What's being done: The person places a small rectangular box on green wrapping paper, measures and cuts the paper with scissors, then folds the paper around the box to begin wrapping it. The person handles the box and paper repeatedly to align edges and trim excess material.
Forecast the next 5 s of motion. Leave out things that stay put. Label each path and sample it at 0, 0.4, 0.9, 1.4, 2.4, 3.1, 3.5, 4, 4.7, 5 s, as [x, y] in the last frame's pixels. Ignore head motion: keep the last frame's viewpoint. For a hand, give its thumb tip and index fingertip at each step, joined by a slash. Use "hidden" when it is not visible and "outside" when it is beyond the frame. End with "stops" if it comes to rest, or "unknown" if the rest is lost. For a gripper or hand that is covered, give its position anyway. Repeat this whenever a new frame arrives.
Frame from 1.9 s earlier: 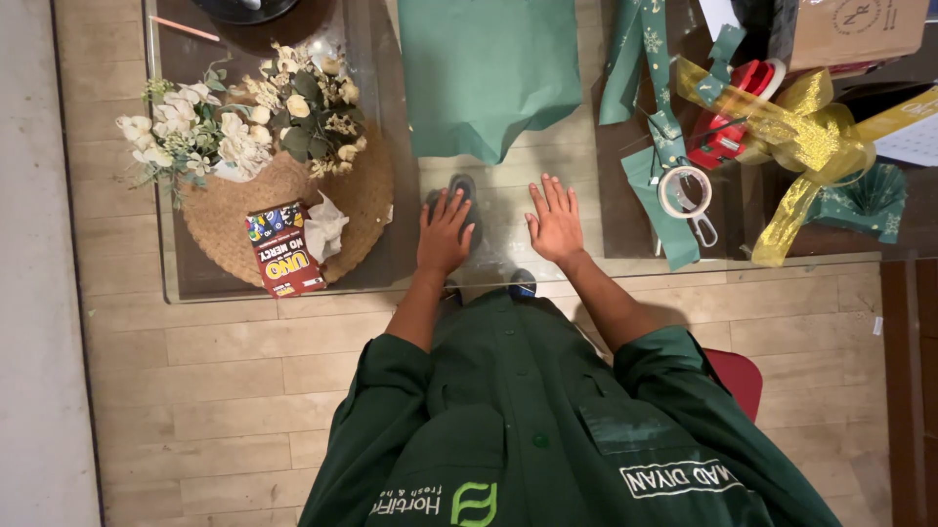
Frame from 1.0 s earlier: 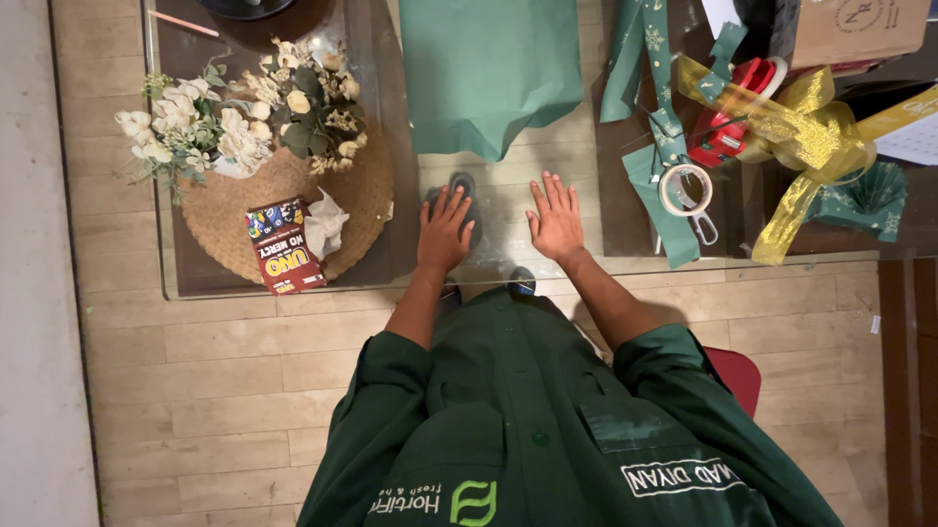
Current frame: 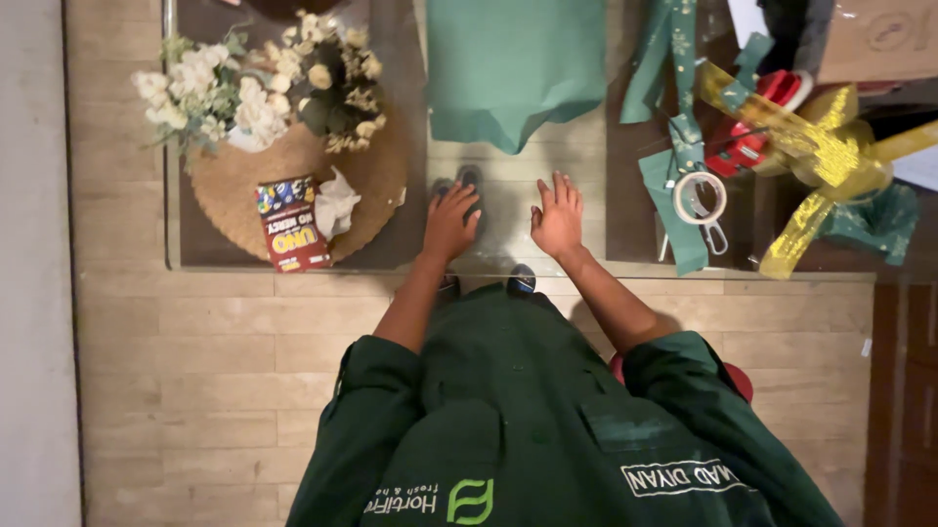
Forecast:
red UNO card box: [293, 224] [293, 224] [318, 240] [277, 250] [452, 202] [483, 212] [491, 210] [490, 207] [480, 202] [480, 205]
green wrapping paper sheet: [516, 63] [516, 63] [516, 63] [516, 76] [442, 141] [425, 183] stops
left hand: [477, 214]/[476, 196] [325, 240]/[302, 231] [294, 250]/[287, 251] [258, 269]/[236, 268] [435, 203]/[427, 205] [451, 194]/[464, 211] [451, 217]/[457, 199] [457, 211]/[454, 191] [460, 200]/[461, 181] [457, 201]/[470, 179]
right hand: [534, 209]/[538, 182] [418, 234]/[410, 223] [345, 260]/[345, 247] [473, 168]/[475, 137] [509, 226]/[536, 209] [504, 220]/[494, 207] [504, 212]/[500, 198] [501, 207]/[496, 194] [498, 210]/[488, 192] [496, 215]/[484, 193]

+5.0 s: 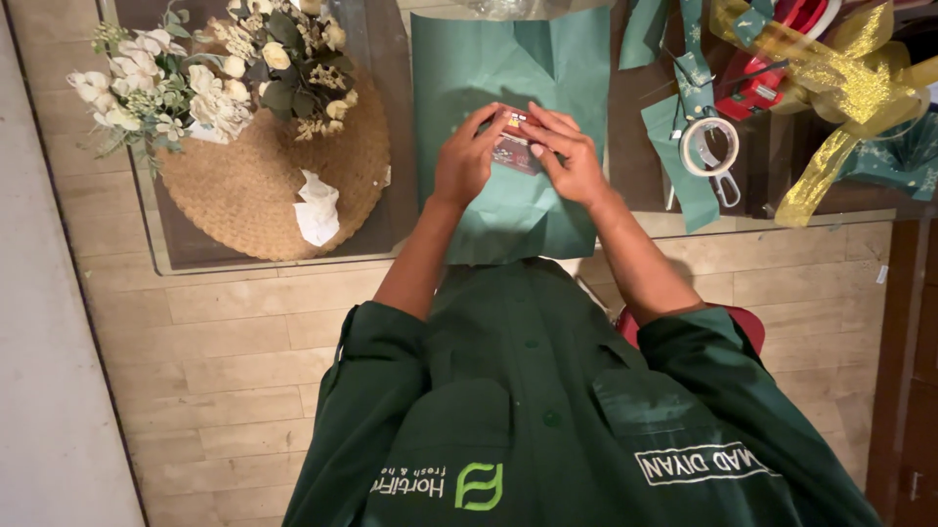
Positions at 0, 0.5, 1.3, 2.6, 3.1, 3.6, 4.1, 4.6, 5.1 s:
red UNO card box: [514, 141] [520, 134] [532, 131] [529, 130] [533, 131] [537, 134] [533, 127] [524, 138] [501, 176]
green wrapping paper sheet: [510, 97] [510, 97] [510, 97] [510, 97] [510, 97] [510, 97] [510, 97] [510, 97] [504, 125]
left hand: [493, 138]/[507, 110] [538, 179]/[495, 92] [542, 172]/[523, 90] [543, 168]/[528, 103] [541, 174]/[539, 128] [537, 179]/[538, 131] [539, 169]/[535, 130] [510, 194]/[502, 134] [466, 204]/[444, 159]
right hand: [536, 149]/[522, 125] [542, 161]/[519, 125] [558, 157]/[540, 119] [548, 158]/[537, 128] [553, 159]/[545, 129] [550, 163]/[540, 135] [539, 162]/[534, 139] [544, 144]/[550, 127] [482, 218]/[474, 192]

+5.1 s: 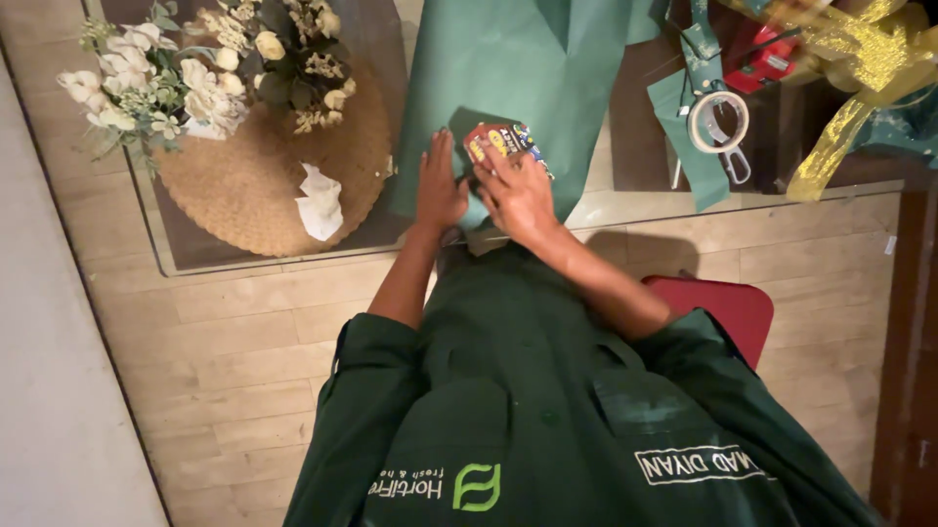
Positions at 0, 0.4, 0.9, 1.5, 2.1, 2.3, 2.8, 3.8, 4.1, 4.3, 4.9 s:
red UNO card box: [504, 151] [515, 164] [520, 191] [534, 183] [543, 177] [543, 177] [546, 177] [554, 183] [556, 192] stops
green wrapping paper sheet: [506, 95] [520, 107] [539, 116] stops
left hand: [470, 181]/[446, 135] [497, 222]/[484, 151] [496, 230]/[503, 169] [509, 233]/[516, 173] [521, 221]/[518, 157] [518, 228]/[519, 160] [521, 233]/[521, 160] [526, 221]/[508, 159] [523, 217]/[515, 174] stops
right hand: [486, 196]/[476, 168] [516, 203]/[527, 162] [575, 199]/[582, 158] [566, 197]/[569, 147] [560, 199]/[572, 134] [561, 203]/[571, 136] [563, 205]/[573, 134] [569, 201]/[584, 150] [573, 203]/[582, 168] [572, 197]/[580, 162] [572, 198]/[576, 164]

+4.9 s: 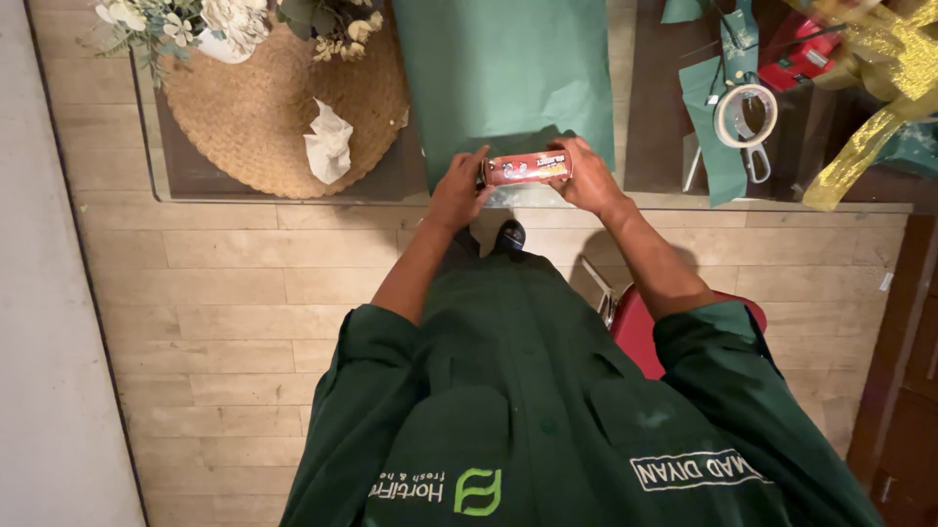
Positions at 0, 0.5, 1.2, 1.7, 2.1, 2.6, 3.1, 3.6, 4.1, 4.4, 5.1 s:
red UNO card box: [526, 168] [526, 164] [527, 151] [523, 135] [520, 121] [519, 118] [522, 116] [525, 113] [524, 107] [527, 97] [537, 90]
left hand: [490, 190]/[483, 146] [497, 187]/[482, 147] [498, 179]/[483, 152] [499, 159]/[478, 130] [497, 143]/[486, 139] [492, 142]/[473, 87] [499, 139]/[479, 85] [501, 174]/[481, 84] [496, 148]/[474, 84] [492, 115]/[482, 89] [506, 113]/[502, 80]
right hand: [544, 178]/[551, 143] [543, 175]/[551, 138] [545, 168]/[551, 137] [541, 148]/[551, 117] [542, 132]/[553, 92] [540, 125]/[557, 80] [537, 152]/[560, 78] [551, 156]/[562, 74] [553, 133]/[553, 75] [554, 98]/[556, 86] [557, 85]/[566, 60]

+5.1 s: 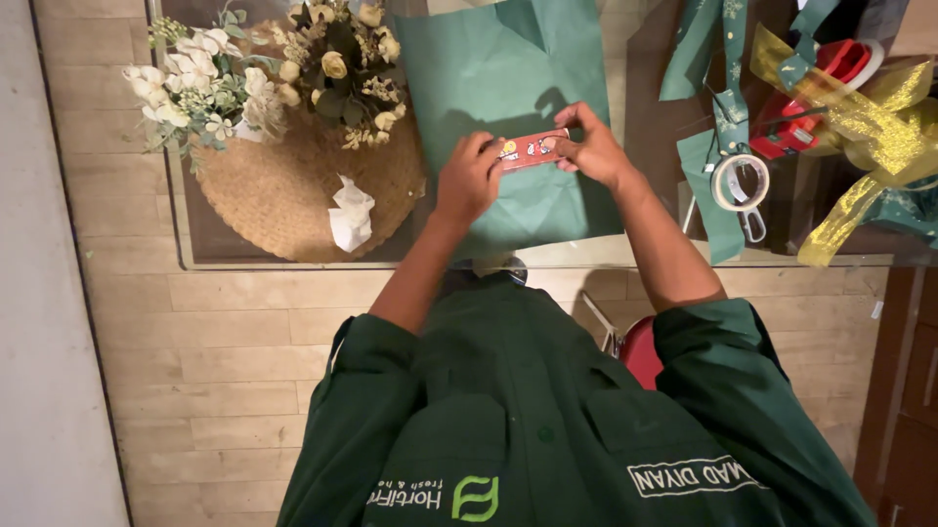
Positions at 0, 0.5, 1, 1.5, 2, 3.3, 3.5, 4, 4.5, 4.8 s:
red UNO card box: [532, 149] [528, 135] [516, 123] [512, 105] [506, 96] [498, 133] [498, 135] [489, 137] stops
green wrapping paper sheet: [509, 117] [509, 117] [509, 117] [509, 117] [505, 98] [451, 130] [459, 162] stops
scissors with pale handles: [747, 205] [747, 205] [747, 205] [747, 205] [747, 205] [747, 205] [747, 205] [711, 215] [736, 244] [749, 263]
left hand: [504, 169]/[500, 140] [501, 152]/[497, 119] [487, 120]/[487, 91] [481, 96]/[475, 69] [490, 120]/[468, 84] [509, 167]/[494, 109] [505, 167]/[498, 113] [557, 226]/[556, 213] [601, 281]/[599, 283] [621, 291]/[618, 275]
right hand: [551, 144]/[559, 122] [547, 144]/[560, 112] [537, 113]/[544, 79] [535, 88]/[540, 56] [533, 82]/[537, 48] [515, 203]/[529, 163] [577, 202]/[585, 180] [692, 237]/[709, 220] [724, 261]/[739, 254] [718, 293]/[735, 285]

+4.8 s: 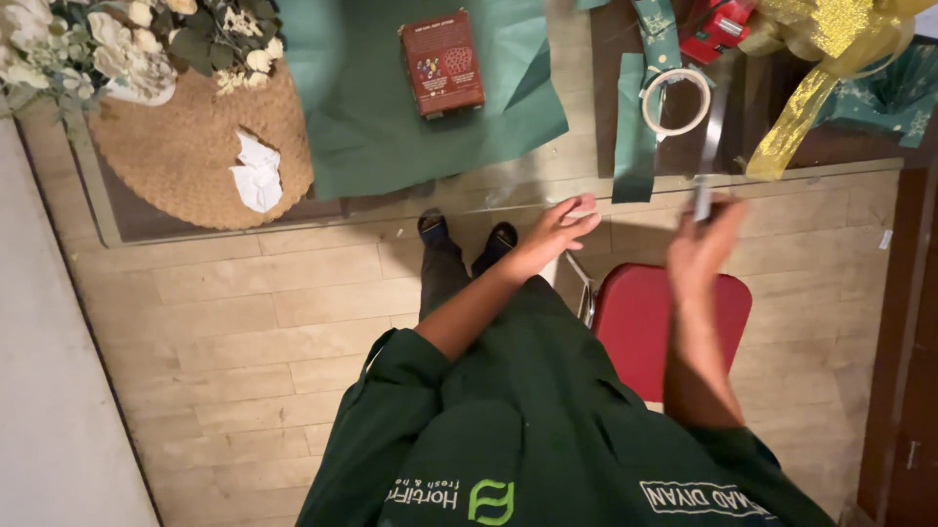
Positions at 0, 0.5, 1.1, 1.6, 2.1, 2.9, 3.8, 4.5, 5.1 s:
scissors with pale handles: [708, 164] [513, 204] [522, 228] [498, 182] [494, 173] [493, 172] [492, 169] [491, 160] [489, 148]
left hand: [590, 216]/[589, 200] [546, 198]/[545, 194] [500, 148]/[509, 155] [504, 145]/[505, 149] [505, 145]/[507, 151] [505, 144]/[508, 151] stops
right hand: [689, 208]/[705, 197] [539, 242]/[542, 215] [531, 262]/[530, 248] [512, 213]/[520, 214] [512, 216]/[517, 206] [509, 212]/[515, 205] [513, 206]/[518, 200] [514, 196]/[518, 189] [509, 179]/[517, 180]

